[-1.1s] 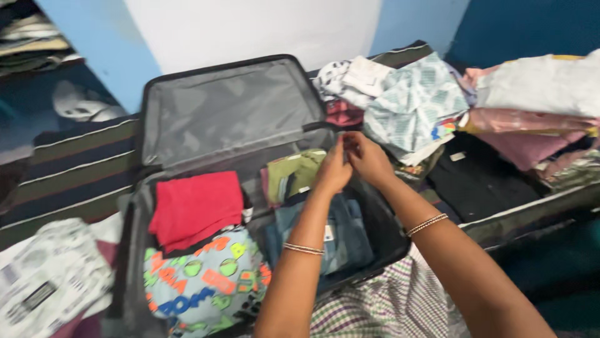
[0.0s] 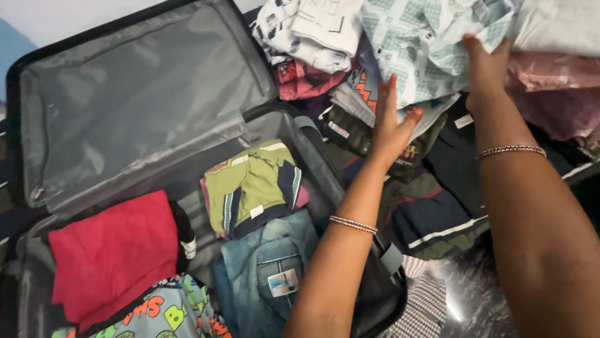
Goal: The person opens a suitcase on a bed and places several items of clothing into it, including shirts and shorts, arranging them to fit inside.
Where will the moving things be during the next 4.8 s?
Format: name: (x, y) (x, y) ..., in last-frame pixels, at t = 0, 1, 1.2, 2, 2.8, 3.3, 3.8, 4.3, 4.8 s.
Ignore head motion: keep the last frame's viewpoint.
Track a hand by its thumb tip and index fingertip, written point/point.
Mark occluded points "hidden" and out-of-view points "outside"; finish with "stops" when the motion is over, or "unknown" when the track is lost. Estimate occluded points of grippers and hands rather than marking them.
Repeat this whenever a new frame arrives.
white and teal patterned shirt: (433, 45) (411, 96) (385, 144) (207, 225) (233, 203) (229, 210) (219, 216) (217, 221) (224, 209)
left hand: (421, 111)/(392, 73) (351, 130)/(357, 118) (320, 154)/(324, 132) (181, 221)/(180, 198) (222, 217)/(191, 190) (228, 212)/(199, 190) (227, 220)/(196, 194) (234, 227)/(236, 202) (243, 212)/(249, 185)
right hand: (476, 36)/(509, 34) (459, 92)/(440, 76) (447, 135)/(421, 110) (269, 185)/(262, 182) (279, 183)/(282, 159) (266, 207)/(255, 187) (257, 189)/(264, 174) (265, 193)/(263, 182) (267, 195)/(264, 180)

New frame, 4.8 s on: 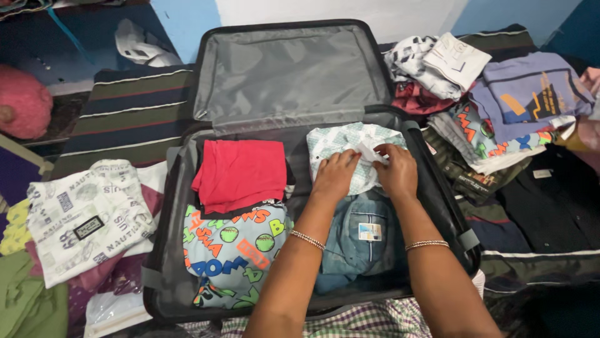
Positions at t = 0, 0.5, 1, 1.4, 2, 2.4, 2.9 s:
left hand: (345, 175)/(358, 155) (347, 176)/(360, 155) (347, 176)/(360, 161) (343, 174)/(360, 159) (343, 170)/(355, 160) (363, 163)/(361, 157) (359, 156)/(356, 151)
right hand: (374, 165)/(378, 152) (381, 159)/(381, 151) (378, 162)/(370, 156) (379, 166)/(368, 162) (408, 161)/(400, 150) (406, 165)/(400, 153) (405, 162)/(407, 154)

